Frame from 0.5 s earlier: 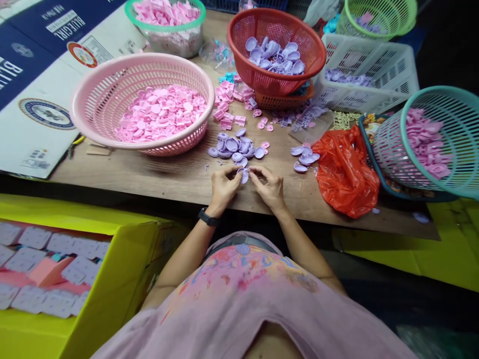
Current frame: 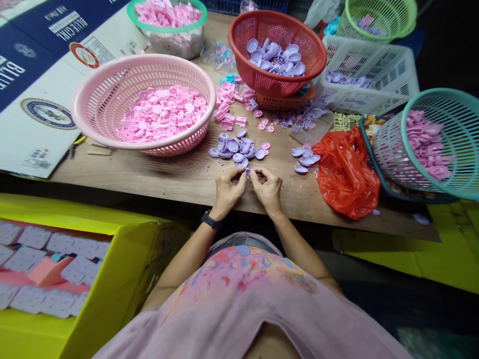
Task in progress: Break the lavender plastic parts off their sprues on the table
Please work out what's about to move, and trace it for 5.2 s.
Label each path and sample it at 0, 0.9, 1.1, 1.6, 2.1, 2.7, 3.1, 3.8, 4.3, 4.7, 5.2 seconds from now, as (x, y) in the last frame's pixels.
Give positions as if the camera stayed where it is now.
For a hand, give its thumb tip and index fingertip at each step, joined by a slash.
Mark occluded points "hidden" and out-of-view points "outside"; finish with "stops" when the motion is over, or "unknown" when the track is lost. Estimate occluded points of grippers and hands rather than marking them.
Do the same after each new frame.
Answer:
lavender oval plastic part: (247, 172) (247, 173) (247, 175) (247, 174) (309, 159) (306, 155) stops
left hand: (246, 173)/(248, 168) (247, 175)/(249, 164) (247, 177)/(246, 164) (249, 179)/(249, 170) (238, 166)/(236, 173) (240, 160)/(240, 158) (227, 163)/(230, 163) (232, 163)/(232, 162) (239, 166)/(240, 167) (239, 166)/(240, 167) (240, 170)/(241, 172)
right hand: (250, 171)/(249, 173) (251, 174)/(248, 174) (252, 175)/(248, 175) (250, 176)/(246, 179) (303, 154)/(300, 156) (254, 167)/(253, 168) (245, 167)/(245, 167) (247, 164)/(244, 160) (245, 168)/(243, 170) stops

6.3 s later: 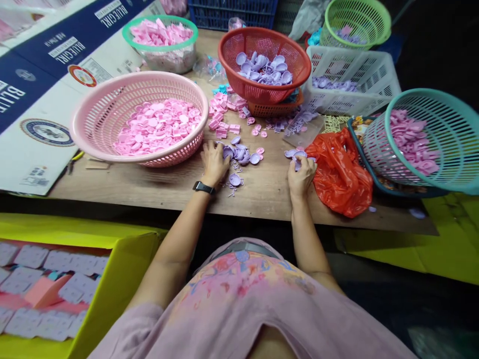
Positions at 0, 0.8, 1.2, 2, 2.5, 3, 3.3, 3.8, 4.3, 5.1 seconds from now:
lavender oval plastic part: hidden (217, 170) (224, 173) (228, 175) (231, 175) (240, 176) (242, 176) (245, 175) stops
left hand: (228, 156)/(226, 150) (217, 172)/(220, 171) (222, 173)/(222, 170) (229, 174)/(223, 174) (233, 175)/(231, 174) (241, 176)/(241, 175) (242, 175)/(242, 173) (243, 174)/(244, 175) stops
right hand: (295, 160)/(293, 158) (241, 183)/(236, 178) (248, 179)/(247, 178) (255, 175)/(249, 173) (256, 170)/(255, 170) (255, 171)/(256, 169) (251, 174)/(252, 169) (250, 173)/(249, 171) (249, 175)/(248, 178) (250, 175)/(249, 178)

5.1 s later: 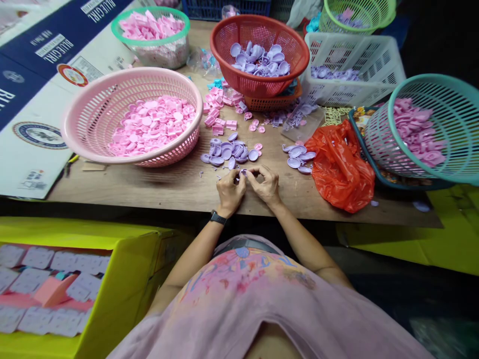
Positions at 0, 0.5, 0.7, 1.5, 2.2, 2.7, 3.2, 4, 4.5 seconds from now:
lavender oval plastic part: (243, 173) (244, 173) (245, 173) (308, 156) (304, 160) hidden hidden hidden hidden
left hand: (243, 173)/(244, 174) (244, 176)/(245, 178) (245, 177)/(246, 179) (232, 175)/(227, 169) (229, 175)/(233, 172) (234, 175)/(236, 176) (232, 169)/(228, 164) (238, 169)/(236, 170) (239, 170)/(237, 173)
right hand: (247, 172)/(247, 176) (248, 174)/(248, 178) (248, 175)/(247, 178) (306, 152)/(303, 151) (243, 174)/(243, 176) (251, 165)/(255, 168) (248, 167)/(248, 166) (253, 164)/(250, 162) (248, 166)/(249, 166)

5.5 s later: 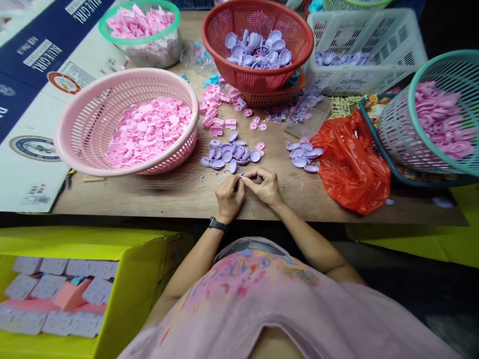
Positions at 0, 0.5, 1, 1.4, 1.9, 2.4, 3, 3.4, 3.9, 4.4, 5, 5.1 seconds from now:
lavender oval plastic part: (240, 177) (240, 174) (317, 149) (310, 155) hidden hidden hidden hidden hidden hidden hidden hidden
lavender oval plastic part: (232, 167) (232, 167) (232, 167) (232, 167) (237, 169) (229, 163) (223, 161) (221, 163) (221, 163) (225, 162) (288, 143) (292, 148)
left hand: (241, 180)/(244, 180) (243, 179)/(244, 175) (238, 173)/(240, 180) (231, 166)/(228, 161) (237, 169)/(234, 165) (225, 163)/(225, 163) (220, 162)/(222, 162) (221, 164)/(223, 165) (222, 165)/(224, 169) (225, 166)/(227, 173) (238, 167)/(234, 157) (234, 165)/(232, 156)
right hand: (243, 178)/(243, 179) (244, 174)/(244, 175) (312, 141)/(308, 143) (269, 156)/(269, 160) (247, 173)/(249, 174) (238, 158)/(232, 156) (229, 159)/(220, 155) (225, 162)/(223, 162) (225, 164)/(224, 166) (228, 165)/(226, 169) (290, 138)/(285, 138) (295, 139)/(291, 140)

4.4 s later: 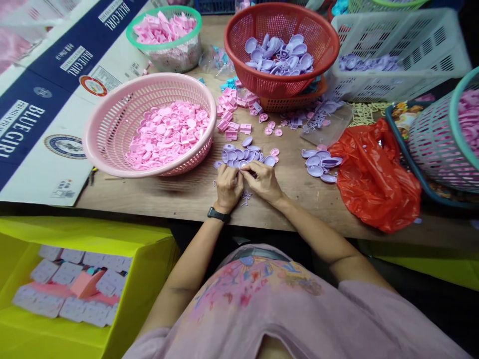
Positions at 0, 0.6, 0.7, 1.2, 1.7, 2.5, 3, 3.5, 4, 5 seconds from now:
lavender oval plastic part: (241, 169) (306, 151) (309, 156) (316, 155) hidden hidden hidden hidden hidden hidden
lavender oval plastic part: hidden hidden hidden (238, 166) (242, 168) (238, 167) (239, 170) (239, 171) (261, 162) (245, 165)
left hand: (239, 172)/(241, 179) (251, 172)/(248, 162) (247, 170)/(246, 161) (235, 172)/(240, 170) (243, 171)/(242, 172) (238, 169)/(237, 166) (238, 170)/(240, 168) (237, 172)/(240, 171) (249, 172)/(248, 162) (246, 174)/(246, 161)
right hand: (242, 171)/(240, 175) (307, 145)/(302, 145) (312, 146)/(308, 147) (262, 185)/(261, 183) (259, 171)/(258, 169) (242, 167)/(243, 169) (243, 170)/(242, 173) (243, 172)/(242, 176) (255, 157)/(255, 162) (248, 163)/(248, 166)

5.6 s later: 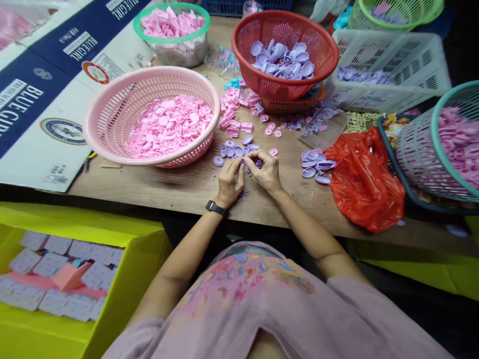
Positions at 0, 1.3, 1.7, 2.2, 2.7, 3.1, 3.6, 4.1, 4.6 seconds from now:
lavender oval plastic part: (243, 160) (296, 157) stops
lavender oval plastic part: (219, 161) (221, 162) (217, 160) (223, 161) (229, 160) (240, 160) (240, 161) (243, 160) (244, 158)
left hand: (244, 167)/(246, 157) (225, 166)/(221, 155) (224, 163)/(217, 153) (230, 164)/(222, 154) (232, 165)/(228, 158) (236, 167)/(238, 164) (241, 169)/(242, 168) (243, 158)/(243, 158) (244, 159)/(247, 157)
right hand: (246, 158)/(246, 162) (252, 174)/(249, 176) (251, 171)/(246, 173) (247, 167)/(244, 168) (249, 162)/(248, 163) (248, 157)/(250, 157) (246, 159)/(245, 160) (247, 159)/(245, 160) (250, 158)/(248, 159)

